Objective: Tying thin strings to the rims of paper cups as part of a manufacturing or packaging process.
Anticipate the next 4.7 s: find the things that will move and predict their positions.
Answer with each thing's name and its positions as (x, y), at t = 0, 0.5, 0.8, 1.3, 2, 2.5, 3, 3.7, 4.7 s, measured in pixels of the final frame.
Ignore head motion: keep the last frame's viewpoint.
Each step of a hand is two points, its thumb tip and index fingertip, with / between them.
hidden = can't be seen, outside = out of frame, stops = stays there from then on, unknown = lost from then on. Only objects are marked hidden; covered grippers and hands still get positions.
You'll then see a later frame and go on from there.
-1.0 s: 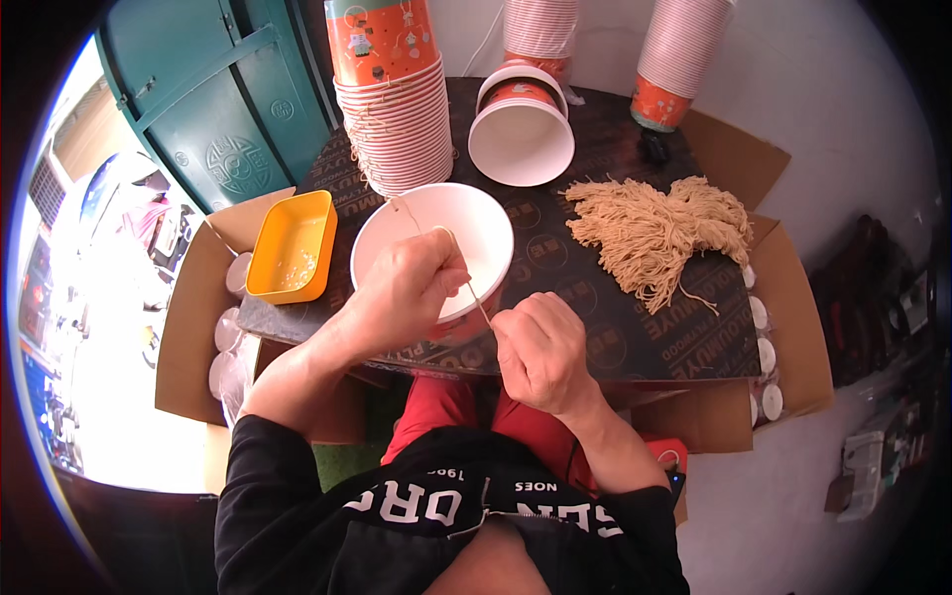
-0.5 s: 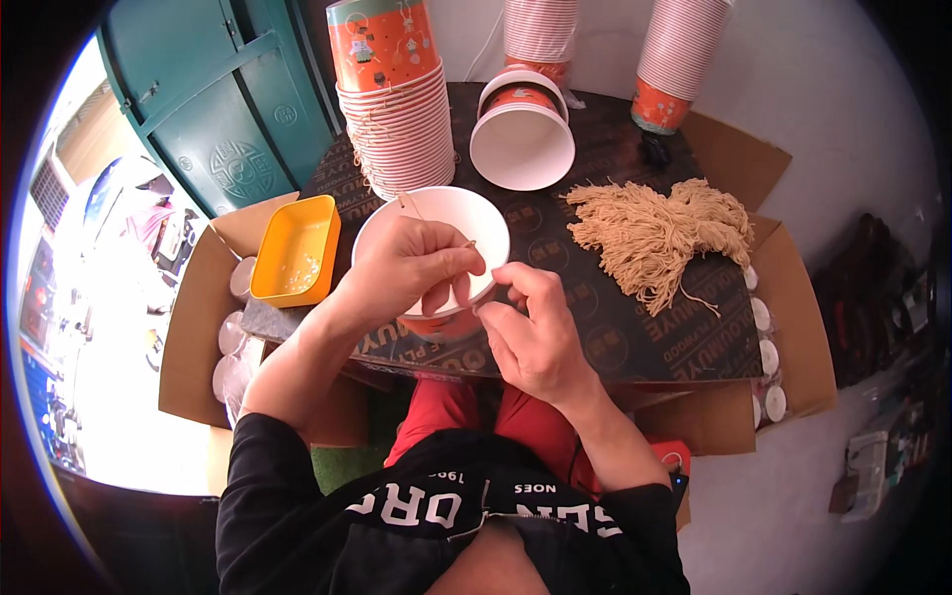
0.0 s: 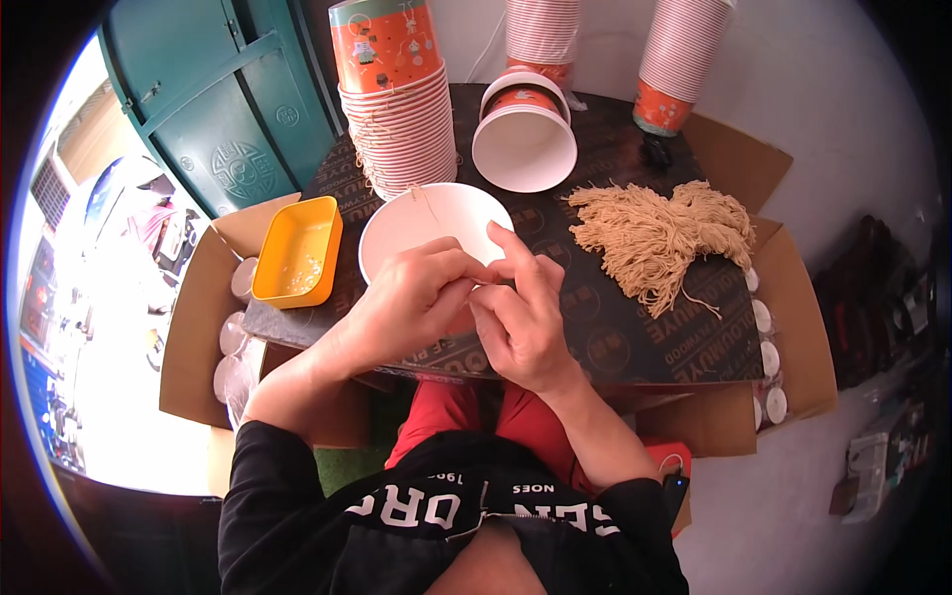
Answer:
orange paper cup with white interior: (437, 251) (440, 256) (440, 256) (440, 255) (441, 252) (438, 253) (437, 252) (457, 260) (474, 258)
thin beige string: (479, 268) (491, 263) (494, 261) (495, 261) (496, 260) (492, 258) (500, 256) (510, 250) (521, 260)
left hand: (464, 285)/(477, 277) (445, 295)/(450, 286) (449, 315)/(455, 307) (465, 312)/(465, 301) (454, 302)/(460, 291) (448, 309)/(467, 299) (463, 320)/(458, 309) (450, 330)/(452, 332) (407, 268)/(390, 249)
right hand: (475, 305)/(477, 296) (483, 300)/(486, 294) (484, 299)/(488, 298) (483, 302)/(489, 301) (482, 311)/(484, 309) (483, 308)/(486, 311) (486, 305)/(495, 305) (504, 283)/(513, 285) (490, 304)/(500, 304)

